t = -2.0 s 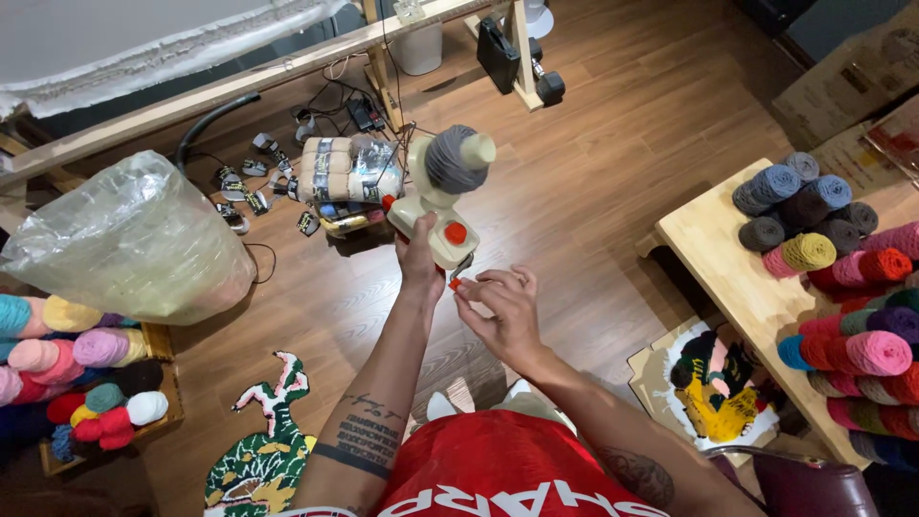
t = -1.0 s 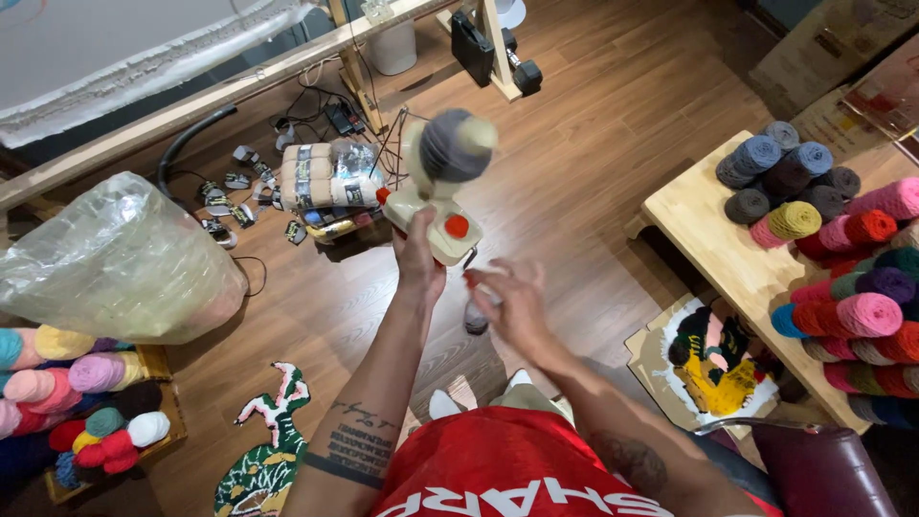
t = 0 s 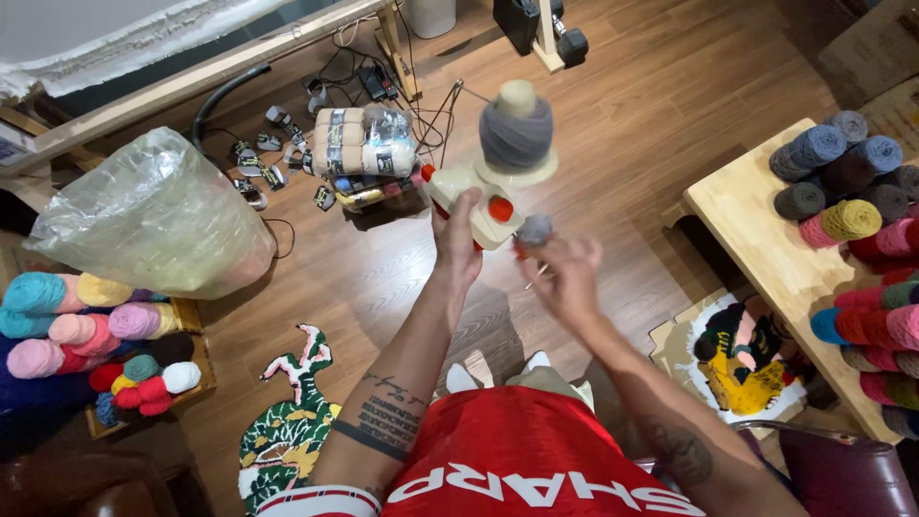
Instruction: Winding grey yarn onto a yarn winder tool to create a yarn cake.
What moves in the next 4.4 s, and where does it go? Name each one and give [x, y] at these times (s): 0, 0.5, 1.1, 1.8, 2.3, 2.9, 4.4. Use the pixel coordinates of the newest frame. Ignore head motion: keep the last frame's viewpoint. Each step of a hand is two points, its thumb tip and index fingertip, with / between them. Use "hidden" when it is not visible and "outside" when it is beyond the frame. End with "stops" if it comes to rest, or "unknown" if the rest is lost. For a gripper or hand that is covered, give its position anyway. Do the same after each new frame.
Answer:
cream yarn winder with red crank and grey yarn cake: [491, 175] [487, 169] [472, 169] [473, 168] [465, 175] [466, 174] [461, 183]
left hand: [481, 189]/[457, 180] [481, 182]/[455, 175] [462, 177]/[427, 169] [468, 179]/[435, 166] [467, 189]/[440, 188] [464, 187]/[444, 183] [463, 197]/[441, 190]
right hand: [520, 260]/[521, 251] [494, 274]/[497, 268] [480, 277]/[481, 268] [481, 274]/[484, 268] [533, 224]/[536, 213] [529, 236]/[531, 227] [492, 285]/[495, 282]

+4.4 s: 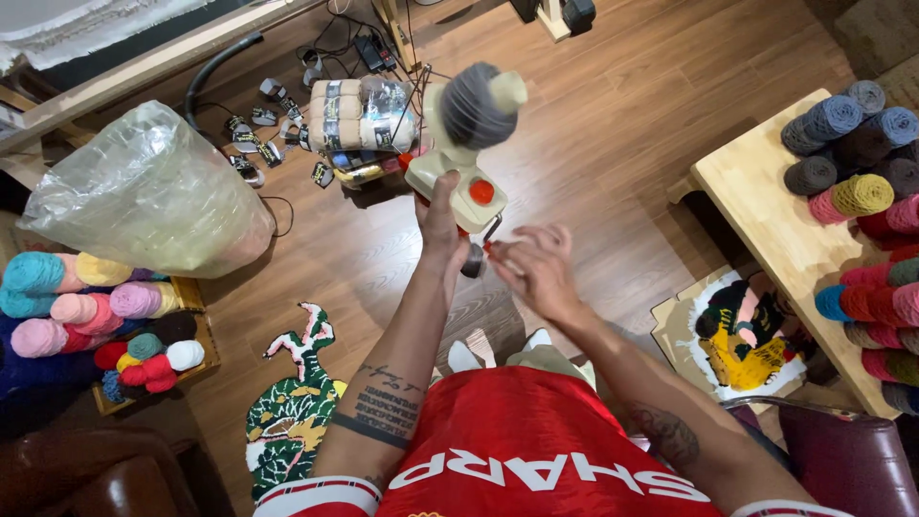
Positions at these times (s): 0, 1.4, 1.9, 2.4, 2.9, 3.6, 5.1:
cream yarn winder with red crank and grey yarn cake: [461, 158] [454, 161] [450, 167] [466, 131] [474, 128] [460, 152] [422, 158]
left hand: [462, 172]/[440, 165] [450, 167]/[436, 164] [452, 181]/[435, 173] [459, 143]/[438, 139] [464, 137]/[437, 143] [463, 161]/[431, 169] [414, 168]/[388, 173]
right hand: [493, 264]/[496, 261] [477, 253]/[481, 249] [523, 226]/[528, 214] [488, 239]/[490, 230] [557, 163]/[562, 149] [540, 180]/[545, 168] [474, 244]/[479, 240]

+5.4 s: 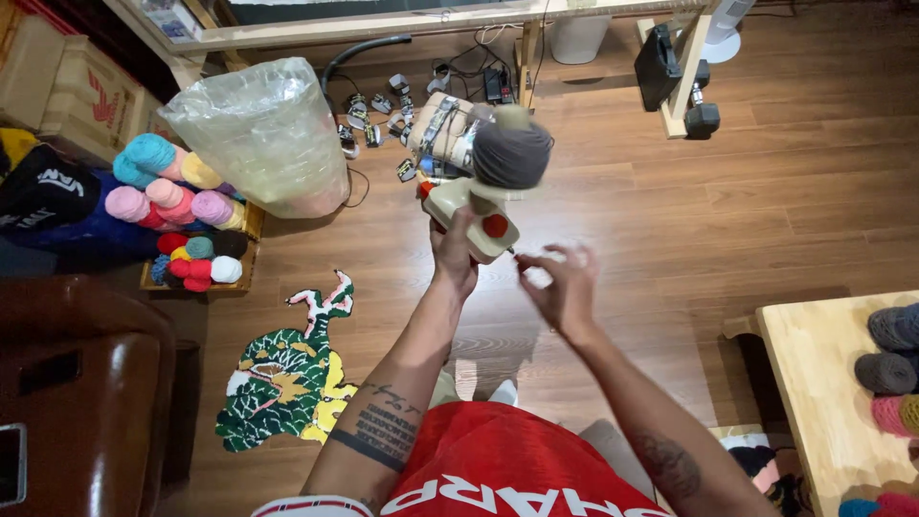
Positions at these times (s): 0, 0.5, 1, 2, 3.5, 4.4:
left hand: [479, 201]/[457, 200] [469, 198]/[439, 190] [466, 184]/[444, 180] [475, 210]/[451, 207] [473, 196]/[451, 194] [479, 191]/[457, 187]
right hand: [523, 277]/[522, 262] [479, 293]/[480, 287] [485, 278]/[484, 268] [528, 275]/[531, 265] [540, 237]/[547, 229] [492, 284]/[497, 273]

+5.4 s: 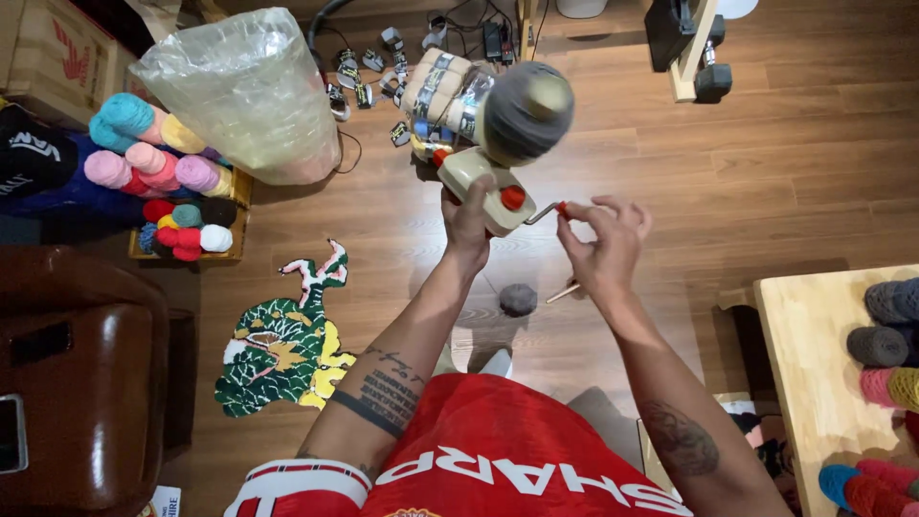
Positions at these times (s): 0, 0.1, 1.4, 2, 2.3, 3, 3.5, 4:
left hand: [497, 171]/[473, 169] [492, 171]/[469, 171] [485, 180]/[456, 181] [481, 170]/[449, 169] [486, 181]/[456, 181] [496, 168]/[469, 165] stops
right hand: [558, 221]/[568, 211] [560, 218]/[569, 210] [536, 231]/[541, 224] [518, 235]/[521, 230] [487, 273]/[488, 265] [515, 253]/[520, 239] [492, 267]/[500, 260] [532, 240]/[538, 232]

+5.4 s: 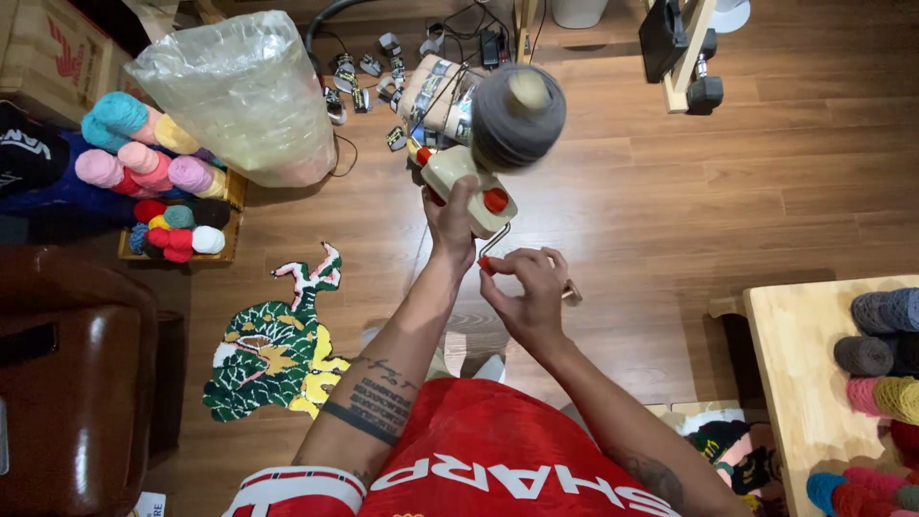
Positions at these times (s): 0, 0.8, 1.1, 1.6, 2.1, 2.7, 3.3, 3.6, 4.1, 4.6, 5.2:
cream yarn winder with red crank and grey yarn cake: [488, 161] [510, 163] [513, 160] [521, 173] [522, 168] [505, 166] [490, 161] [495, 171] [502, 164] [520, 162] [522, 157]
left hand: [485, 172]/[459, 170] [512, 175]/[479, 169] [507, 177]/[476, 175] [524, 189]/[491, 183] [519, 181]/[489, 175] [497, 173]/[469, 170] [486, 184]/[454, 180] [492, 185]/[461, 180] [496, 177]/[467, 172] [512, 179]/[483, 172] [516, 171]/[486, 170]
right hand: [480, 271]/[488, 263] [505, 263]/[515, 251] [556, 234]/[562, 231] [560, 246]/[567, 238] [507, 273]/[515, 257] [484, 274]/[492, 266] [488, 269]/[494, 265] [534, 239]/[538, 233] [510, 268]/[514, 250] [492, 270]/[503, 260] [493, 264]/[502, 256]

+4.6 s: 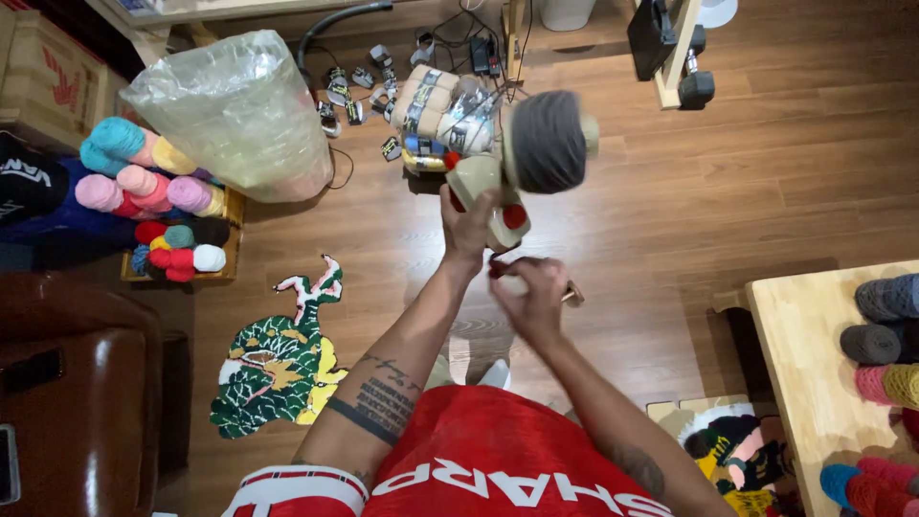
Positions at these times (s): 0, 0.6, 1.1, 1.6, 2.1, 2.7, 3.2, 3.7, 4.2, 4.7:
cream yarn winder with red crank and grey yarn cake: [508, 175] [510, 171] [496, 171] [489, 171] [491, 171] [495, 172] [480, 180] [474, 182] [477, 184] [478, 174]
left hand: [501, 193]/[472, 188] [505, 186]/[475, 185] [488, 184]/[461, 184] [481, 190]/[459, 188] [485, 191]/[460, 187] [488, 186]/[458, 180] [475, 198]/[449, 194] [469, 199]/[444, 196] [469, 199]/[444, 198] [472, 187]/[445, 186]
right hand: [487, 282]/[498, 272] [487, 277]/[496, 269] [537, 242]/[544, 237] [550, 234]/[556, 228] [505, 274]/[509, 263] [484, 282]/[490, 275] [543, 237]/[552, 231] [526, 253]/[529, 243] [473, 289]/[480, 282] [482, 278]/[492, 272]

